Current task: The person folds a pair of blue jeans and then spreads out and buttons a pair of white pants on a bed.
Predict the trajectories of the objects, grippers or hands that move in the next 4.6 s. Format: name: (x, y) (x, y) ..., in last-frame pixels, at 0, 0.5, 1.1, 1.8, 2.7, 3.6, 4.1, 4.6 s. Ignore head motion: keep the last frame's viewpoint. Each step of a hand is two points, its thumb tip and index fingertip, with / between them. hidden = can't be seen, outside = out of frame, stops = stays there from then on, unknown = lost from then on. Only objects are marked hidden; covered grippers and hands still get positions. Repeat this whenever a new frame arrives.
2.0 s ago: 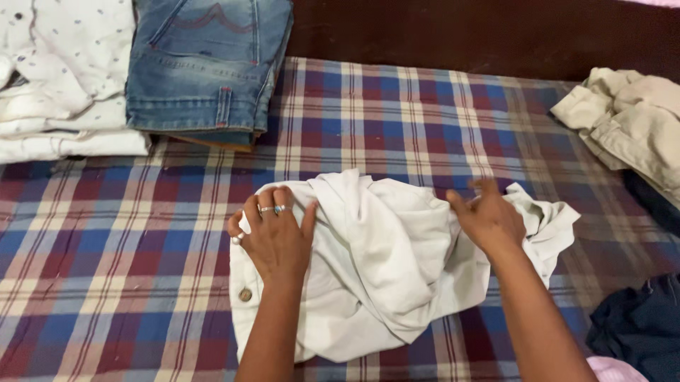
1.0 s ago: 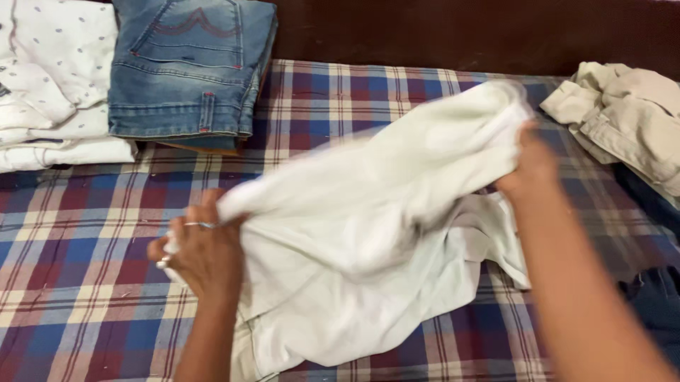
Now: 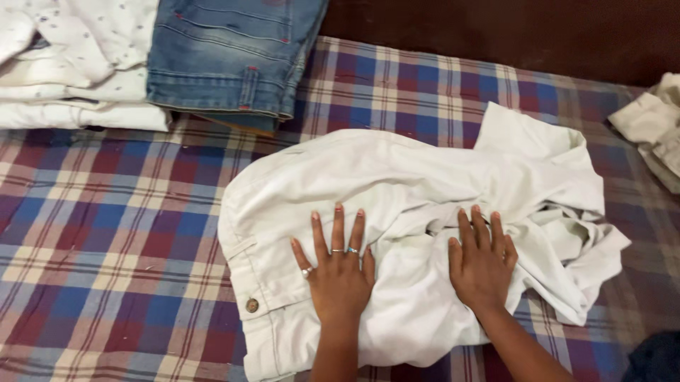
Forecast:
white pants: (409, 233) (409, 233) (409, 233) (404, 228) (403, 220) (408, 222) (411, 218) (411, 215)
left hand: (366, 247)/(360, 210) (365, 252)/(356, 215) (315, 278)/(311, 245) (261, 298)/(227, 276) (259, 296)/(257, 278) (289, 304)/(284, 292) (283, 290)/(278, 288) (293, 292)/(277, 296)
right hand: (452, 242)/(462, 212) (454, 247)/(462, 217) (416, 250)/(426, 220) (299, 303)/(297, 253) (284, 303)/(291, 279) (306, 296)/(312, 300) (310, 288)/(310, 297) (316, 276)/(315, 293)

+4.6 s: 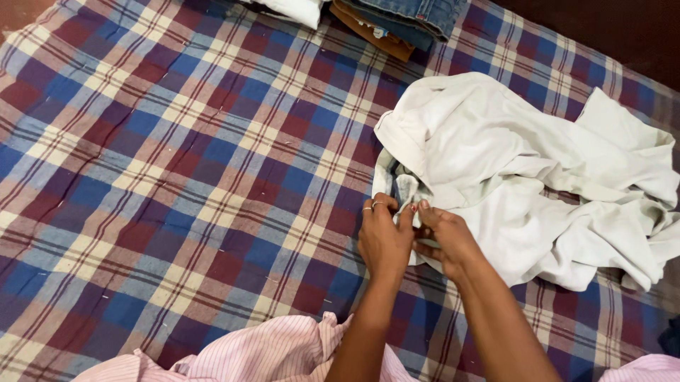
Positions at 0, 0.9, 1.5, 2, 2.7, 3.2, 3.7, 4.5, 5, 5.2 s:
white pants: (510, 178) (512, 179) (505, 177) (512, 178) (504, 182) (514, 176) (495, 188) (494, 192) (489, 200) (495, 199)
left hand: (413, 205)/(394, 207) (389, 197)/(392, 205) (391, 201)/(385, 210) (374, 197)/(373, 204) (405, 213)/(381, 175) (400, 159)/(399, 160) (317, 170)/(300, 197) (394, 191)/(357, 191) (388, 218)/(387, 210) (395, 216)/(383, 197)
right hand: (422, 203)/(413, 219) (397, 209)/(406, 210) (396, 216)/(396, 216) (416, 206)/(416, 210) (484, 237)/(489, 226) (508, 195)/(495, 211) (498, 200)/(475, 206) (472, 208)/(469, 197) (404, 215)/(416, 208) (407, 210)/(414, 207)

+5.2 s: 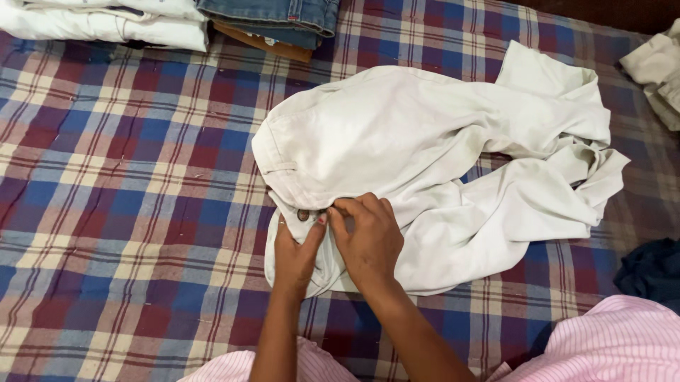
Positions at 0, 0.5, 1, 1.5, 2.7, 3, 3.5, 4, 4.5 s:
left hand: (323, 220)/(310, 202) (318, 212)/(309, 197) (304, 209)/(297, 200) (320, 211)/(309, 186) (369, 203)/(362, 205) (374, 200)/(365, 193) (361, 201)/(354, 193) (303, 214)/(305, 219) (283, 224)/(277, 224)
right hand: (331, 212)/(338, 207) (325, 220)/(333, 222) (361, 214)/(371, 217) (381, 212)/(387, 214) (391, 211)/(395, 179) (393, 212)/(396, 179) (389, 212)/(395, 179) (388, 216)/(390, 182) (384, 217)/(384, 185)

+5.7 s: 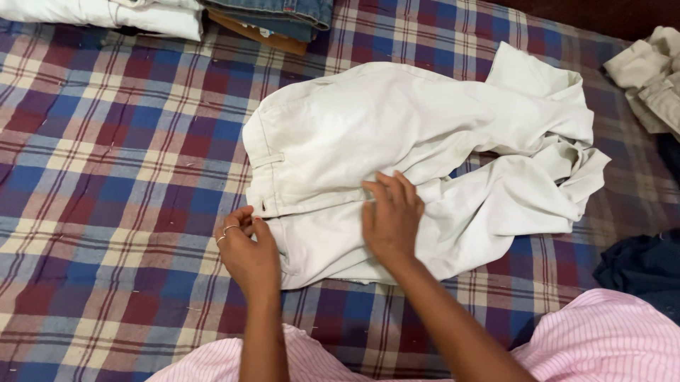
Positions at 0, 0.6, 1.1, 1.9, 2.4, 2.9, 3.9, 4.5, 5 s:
white pants: (414, 168) (416, 170) (417, 170) (429, 173) (424, 173) (416, 173) (421, 170) stops
left hand: (256, 219)/(250, 210) (260, 225)/(266, 205) (281, 224)/(257, 203) (289, 216)/(290, 208) (291, 215)/(277, 209) (296, 215)/(289, 228) (320, 221)/(320, 220) (322, 214)/(317, 230) (323, 212)/(317, 220)
right hand: (367, 205)/(367, 185) (265, 227)/(285, 200) (286, 221)/(291, 207) (276, 204)/(307, 203) (307, 210)/(312, 207) (307, 223)/(316, 216) (332, 226)/(335, 225) stops

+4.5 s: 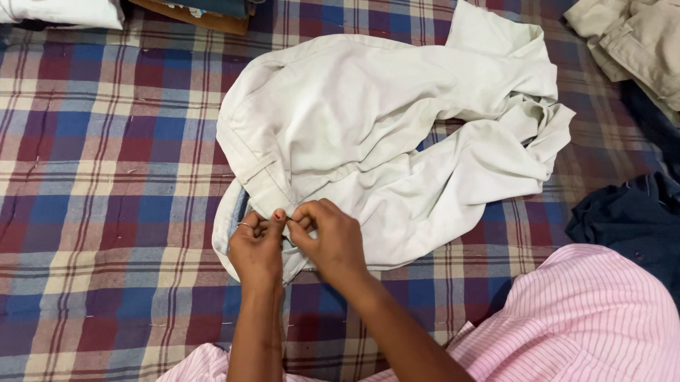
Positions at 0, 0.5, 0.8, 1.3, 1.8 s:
left hand: (283, 209)/(280, 227) (283, 207)/(279, 217) (281, 206)/(283, 230) (250, 196)/(260, 213) (247, 179)/(237, 174)
right hand: (293, 222)/(301, 217) (291, 223)/(299, 219) (299, 214)/(302, 215) (316, 202)/(310, 200) (313, 201)/(311, 201)

